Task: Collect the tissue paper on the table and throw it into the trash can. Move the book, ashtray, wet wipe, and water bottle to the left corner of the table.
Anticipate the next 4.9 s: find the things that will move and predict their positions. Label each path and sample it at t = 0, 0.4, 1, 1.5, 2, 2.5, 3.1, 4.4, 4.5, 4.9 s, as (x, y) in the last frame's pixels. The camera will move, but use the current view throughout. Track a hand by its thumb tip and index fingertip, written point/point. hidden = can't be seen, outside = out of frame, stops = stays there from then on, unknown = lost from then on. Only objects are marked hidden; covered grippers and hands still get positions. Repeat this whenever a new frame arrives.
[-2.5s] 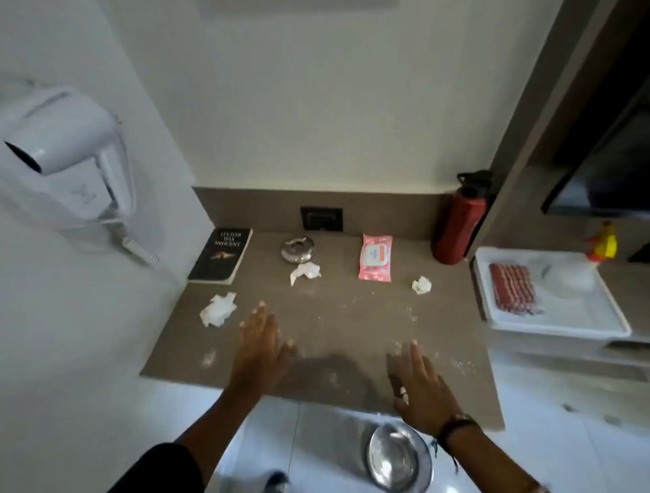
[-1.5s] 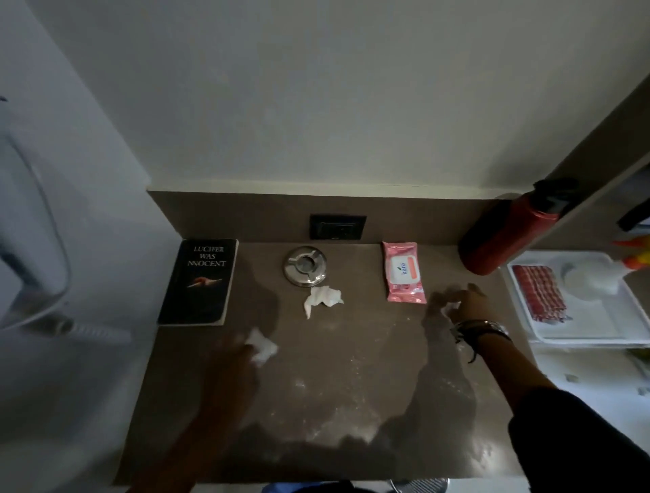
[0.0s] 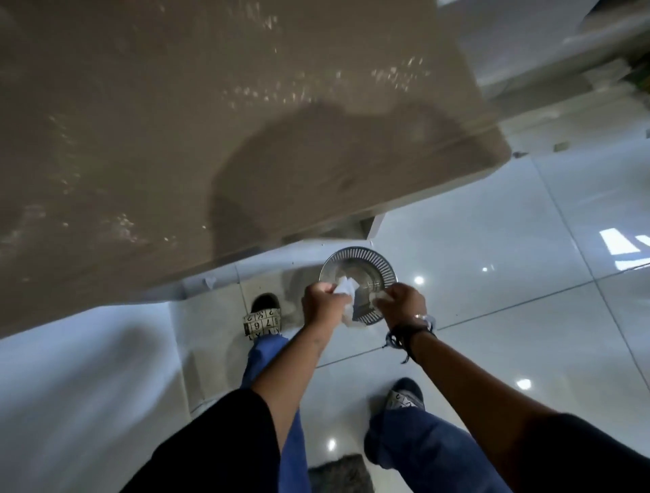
left hand: (350, 298)/(343, 299) (342, 296)/(341, 290) (80, 250)/(113, 234) outside outside outside outside (1, 26)/(3, 18) outside outside
right hand: (377, 299)/(383, 307) (372, 297)/(370, 289) (259, 262)/(236, 258) outside outside outside outside outside outside outside

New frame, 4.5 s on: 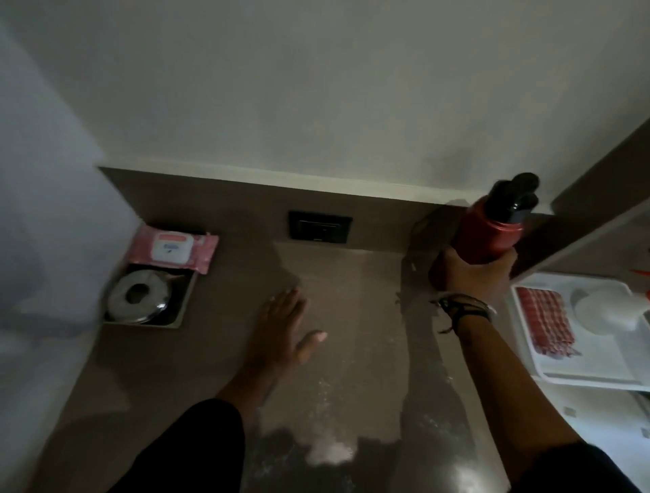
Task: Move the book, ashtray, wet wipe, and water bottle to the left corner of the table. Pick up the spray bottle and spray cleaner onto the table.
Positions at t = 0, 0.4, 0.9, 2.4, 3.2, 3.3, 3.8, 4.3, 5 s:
red water bottle with black cap: (484, 234) (285, 212) (222, 214) (225, 230) stops
spray bottle with yellow trigger head: (615, 308) (615, 308) (615, 308) (615, 308) (618, 307) (616, 305) (648, 335) outside outside
left hand: (320, 334)/(305, 305) (221, 351)/(207, 334) (173, 371)/(145, 351) (548, 362)/(516, 326) (530, 364)/(485, 329) (528, 365)/(483, 329) (543, 367)/(490, 332) (472, 421)/(438, 363) outside/(310, 440)
right hand: (449, 243)/(496, 240) (253, 242)/(297, 210) (198, 242)/(235, 214) (596, 360)/(618, 343) (640, 285)/outside (641, 280)/outside outside outside outside

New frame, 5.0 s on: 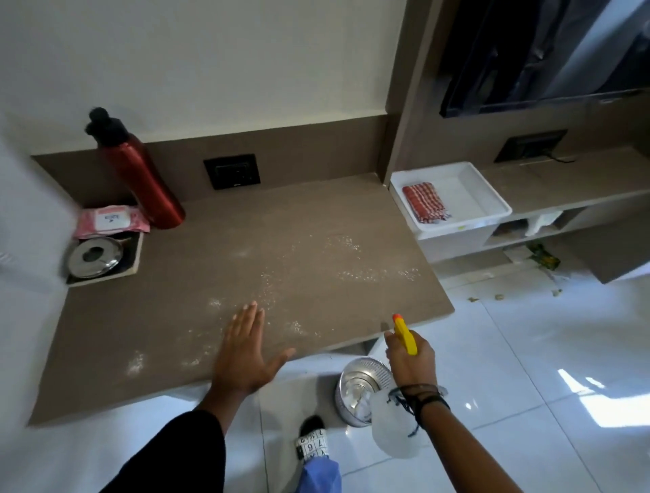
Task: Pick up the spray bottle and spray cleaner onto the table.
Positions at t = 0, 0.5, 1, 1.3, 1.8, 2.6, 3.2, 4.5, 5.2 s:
spray bottle with yellow trigger head: (399, 398) (409, 370) (347, 331) (332, 375) (258, 413) (178, 446) (297, 394) (475, 179) (468, 179)
left hand: (290, 350)/(260, 311) (292, 358)/(260, 318) (290, 352)/(260, 317) (272, 344)/(252, 308) (141, 371)/(120, 343) (126, 411)/(98, 369) (191, 331)/(178, 296) (428, 239)/(389, 222) (425, 238)/(391, 220)
right hand: (390, 334)/(392, 341) (406, 310)/(401, 294) (328, 269)/(327, 260) (315, 306)/(309, 296) (231, 344)/(233, 372) (151, 391)/(148, 402) (297, 342)/(293, 329) (476, 159)/(469, 150) (465, 184)/(473, 182)

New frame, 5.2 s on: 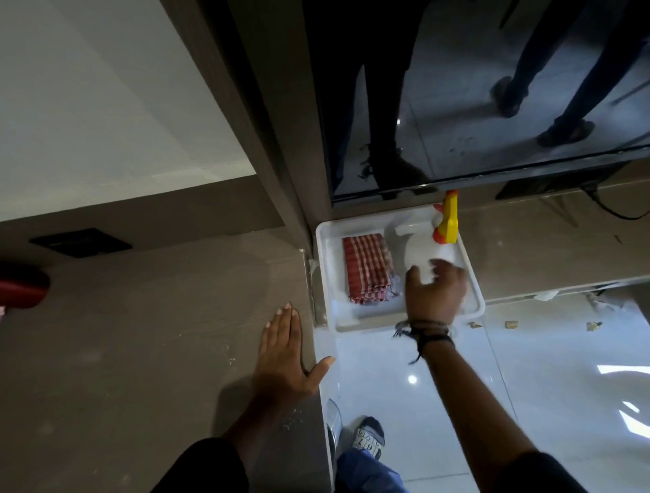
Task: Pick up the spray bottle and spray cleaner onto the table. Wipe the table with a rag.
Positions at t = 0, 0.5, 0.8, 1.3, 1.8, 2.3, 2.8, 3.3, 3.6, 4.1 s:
red and white checked rag: (369, 268) (365, 262) (367, 281) (295, 368) (282, 446) (248, 450) (278, 394) (274, 390) (250, 447) (208, 418)
left hand: (328, 357)/(295, 314) (354, 268)/(352, 266) (357, 243)/(348, 262) (287, 351)/(289, 347) (167, 434)/(175, 401) (148, 435)/(163, 374) (147, 437)/(165, 372) (163, 430)/(170, 370) (150, 445)/(163, 376) (59, 413)/(63, 372)
right hand: (413, 268)/(428, 263) (379, 268)/(385, 263) (374, 270)/(383, 282) (298, 361)/(285, 339) (281, 461)/(274, 473) (199, 451)/(263, 407) (217, 386)/(288, 356) (228, 393)/(279, 356) (207, 465)/(245, 421) (160, 434)/(207, 385)

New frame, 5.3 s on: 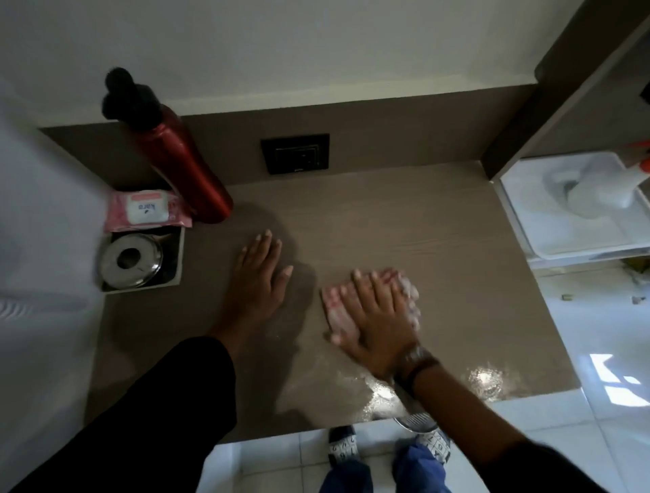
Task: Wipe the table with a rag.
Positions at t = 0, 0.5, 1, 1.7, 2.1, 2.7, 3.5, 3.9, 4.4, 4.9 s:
red and white checked rag: (370, 305) (388, 260) (541, 336) (377, 348) (394, 355) (400, 318) (298, 283) (335, 348) (316, 414) (256, 291)
left hand: (288, 268)/(276, 244) (285, 265)/(276, 242) (289, 268)/(277, 242) (286, 268)/(277, 241) (202, 394)/(188, 353) (205, 395)/(182, 352) (219, 400)/(183, 352) (211, 411)/(172, 363) stops
right hand: (334, 336)/(345, 293) (349, 269)/(370, 240) (501, 317)/(529, 300) (340, 355)/(363, 322) (357, 362)/(380, 328) (366, 322)/(385, 291) (252, 299)/(283, 265) (300, 375)/(317, 336) (293, 471)/(293, 415) (225, 315)/(234, 279)

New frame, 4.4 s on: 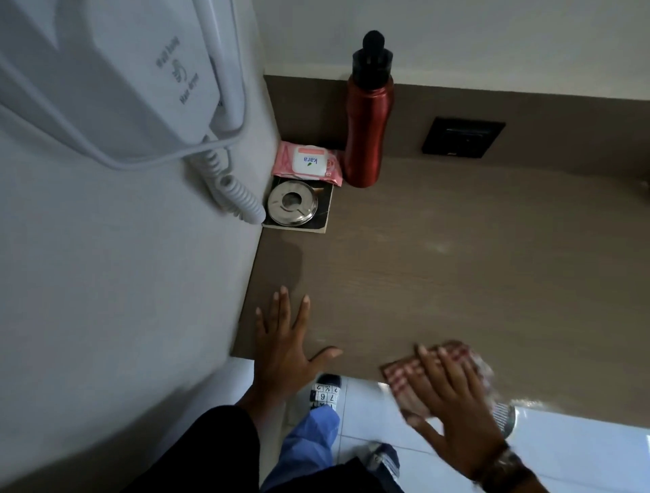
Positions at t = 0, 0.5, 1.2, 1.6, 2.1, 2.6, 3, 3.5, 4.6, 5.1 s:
red and white checked rag: (437, 379) (396, 256) (497, 224) (476, 355) (316, 323) (285, 295) (413, 375) (533, 385) outside outside
left hand: (338, 350)/(305, 302) (334, 349)/(303, 302) (329, 348)/(300, 300) (319, 348)/(286, 311) (304, 392)/(255, 354) (277, 417)/(254, 365) (308, 418)/(284, 371) (469, 397)/(450, 344) outside outside
right hand: (410, 420)/(409, 374) (368, 270)/(374, 241) (463, 216)/(477, 202) (441, 369)/(447, 343) (292, 359)/(290, 320) (259, 323)/(259, 288) (412, 452)/(392, 378) (525, 391)/(512, 367) outside outside

